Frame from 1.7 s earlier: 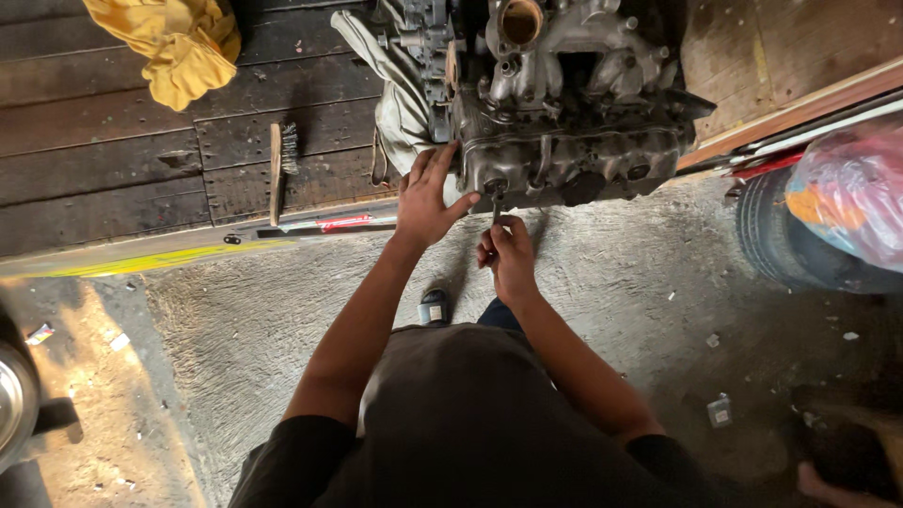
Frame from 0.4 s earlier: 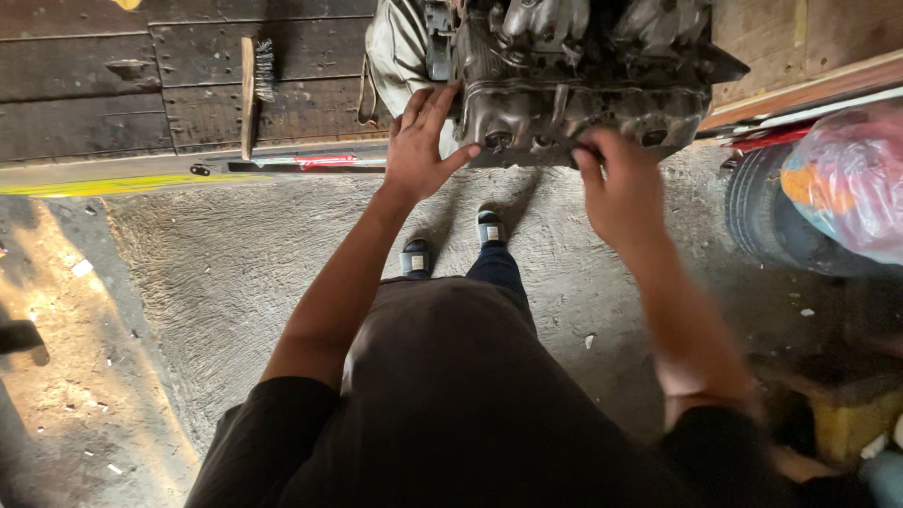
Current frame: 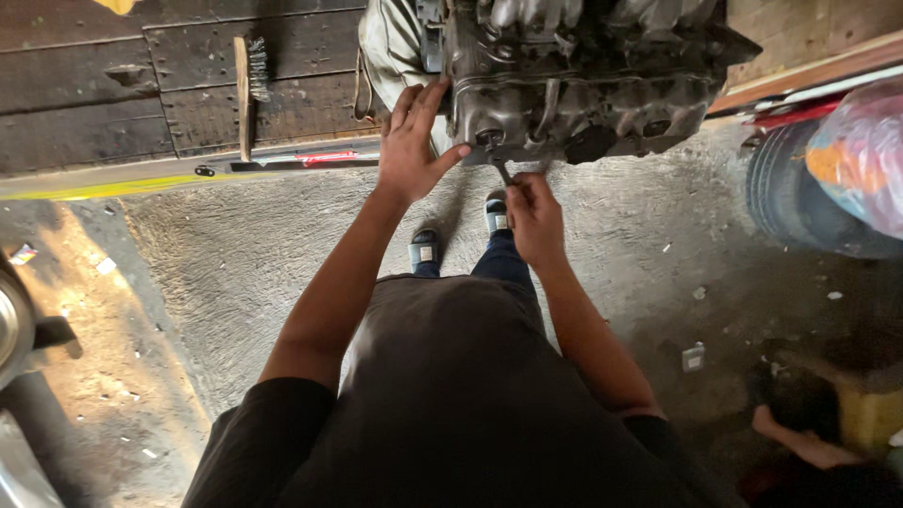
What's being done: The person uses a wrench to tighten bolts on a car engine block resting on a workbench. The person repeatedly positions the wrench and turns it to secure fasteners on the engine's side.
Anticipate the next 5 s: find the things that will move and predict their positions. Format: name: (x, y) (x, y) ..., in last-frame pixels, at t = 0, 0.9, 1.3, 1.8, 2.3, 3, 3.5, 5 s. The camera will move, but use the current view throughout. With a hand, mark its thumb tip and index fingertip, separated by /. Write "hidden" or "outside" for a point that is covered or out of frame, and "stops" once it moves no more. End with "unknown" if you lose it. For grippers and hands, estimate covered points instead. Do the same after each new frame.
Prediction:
metal wrench: (506, 176) (515, 172) (510, 145) (534, 178) (492, 178) (517, 171) (511, 148) (489, 176)
right hand: (512, 190)/(510, 188) (511, 177)/(512, 174) (537, 149)/(536, 154) (530, 184)/(524, 181) (496, 187)/(489, 186) (510, 178)/(511, 173) (536, 159)/(533, 163) (489, 188)/(487, 179)

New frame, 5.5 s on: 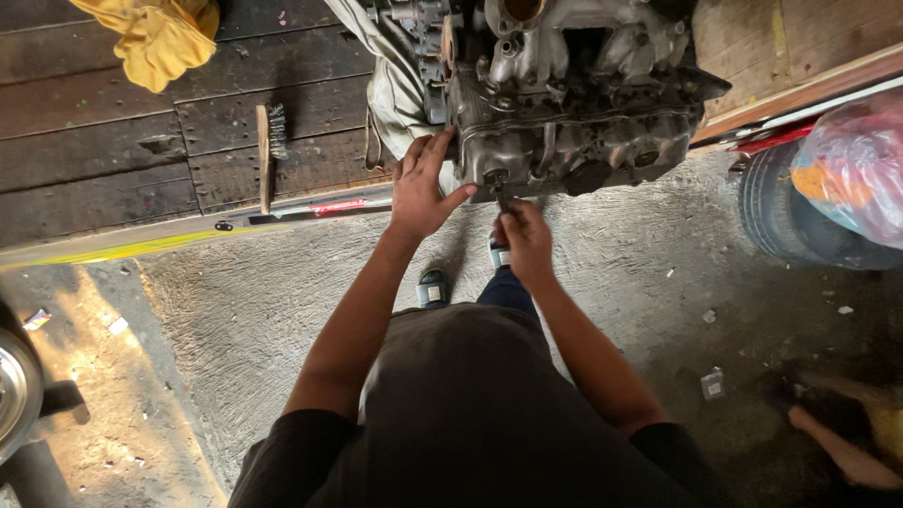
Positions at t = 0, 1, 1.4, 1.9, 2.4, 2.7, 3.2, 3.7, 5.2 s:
metal wrench: (504, 207) (540, 200) (497, 213) (493, 208) (533, 192) (519, 180) (536, 212) (497, 213) (534, 192)
right hand: (505, 216)/(502, 207) (539, 207)/(533, 203) (498, 222)/(492, 218) (494, 218)/(488, 214) (538, 197)/(542, 188) (533, 182)/(536, 180) (538, 223)/(532, 218) (502, 223)/(497, 217) (542, 198)/(543, 187)

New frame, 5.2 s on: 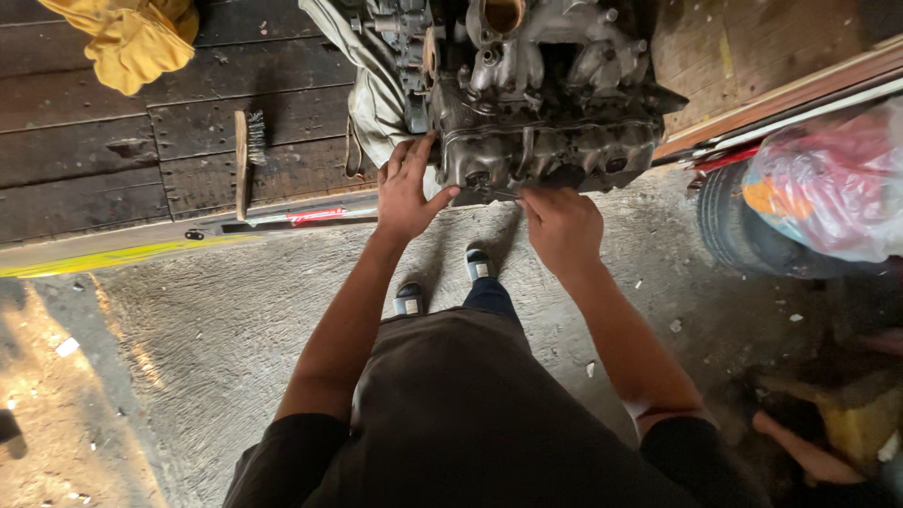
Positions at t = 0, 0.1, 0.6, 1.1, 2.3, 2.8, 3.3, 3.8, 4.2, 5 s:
metal wrench: (516, 196) (513, 197) (492, 221) (479, 221) (503, 210) (505, 214) (494, 218) (493, 218) (496, 217) (504, 186)
right hand: (524, 202)/(525, 192) (523, 204)/(525, 193) (497, 230)/(495, 223) (488, 229)/(484, 225) (504, 221)/(504, 218) (511, 223)/(514, 223) (500, 225)/(501, 224) (498, 224)/(499, 222) (502, 224)/(504, 222) (514, 184)/(516, 183)

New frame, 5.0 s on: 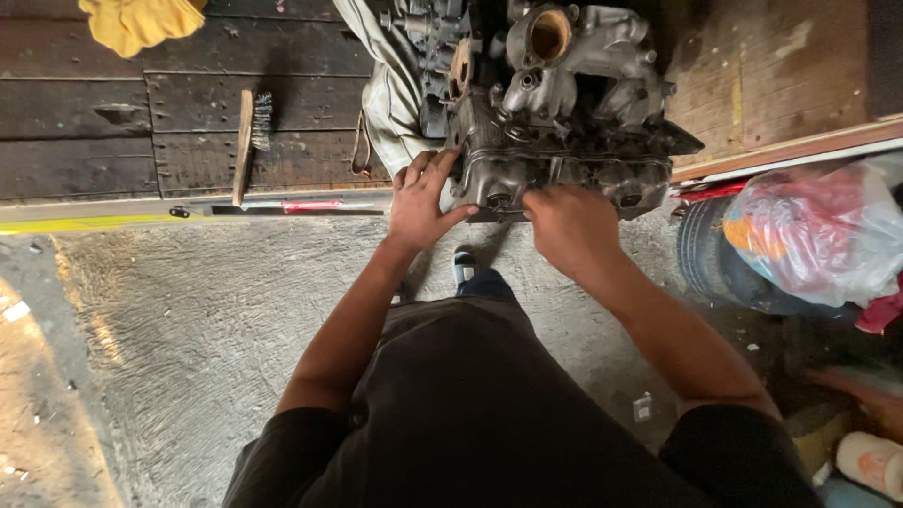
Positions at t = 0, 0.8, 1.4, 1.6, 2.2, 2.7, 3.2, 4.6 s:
metal wrench: (519, 212) (499, 233) (483, 228) (491, 228) (520, 204) (507, 206) (498, 196) (475, 181)
left hand: (477, 214)/(456, 145) (469, 206)/(446, 146) (465, 204)/(444, 145) (464, 203)/(440, 145) (466, 201)/(444, 143) (465, 201)/(441, 142) (463, 198)/(442, 139) (447, 190)/(423, 123)
right hand: (530, 210)/(531, 210) (502, 242)/(497, 238) (484, 234)/(479, 231) (490, 232)/(484, 228) (528, 225)/(528, 212) (492, 206)/(493, 222) (481, 191)/(477, 202) (461, 185)/(475, 193)

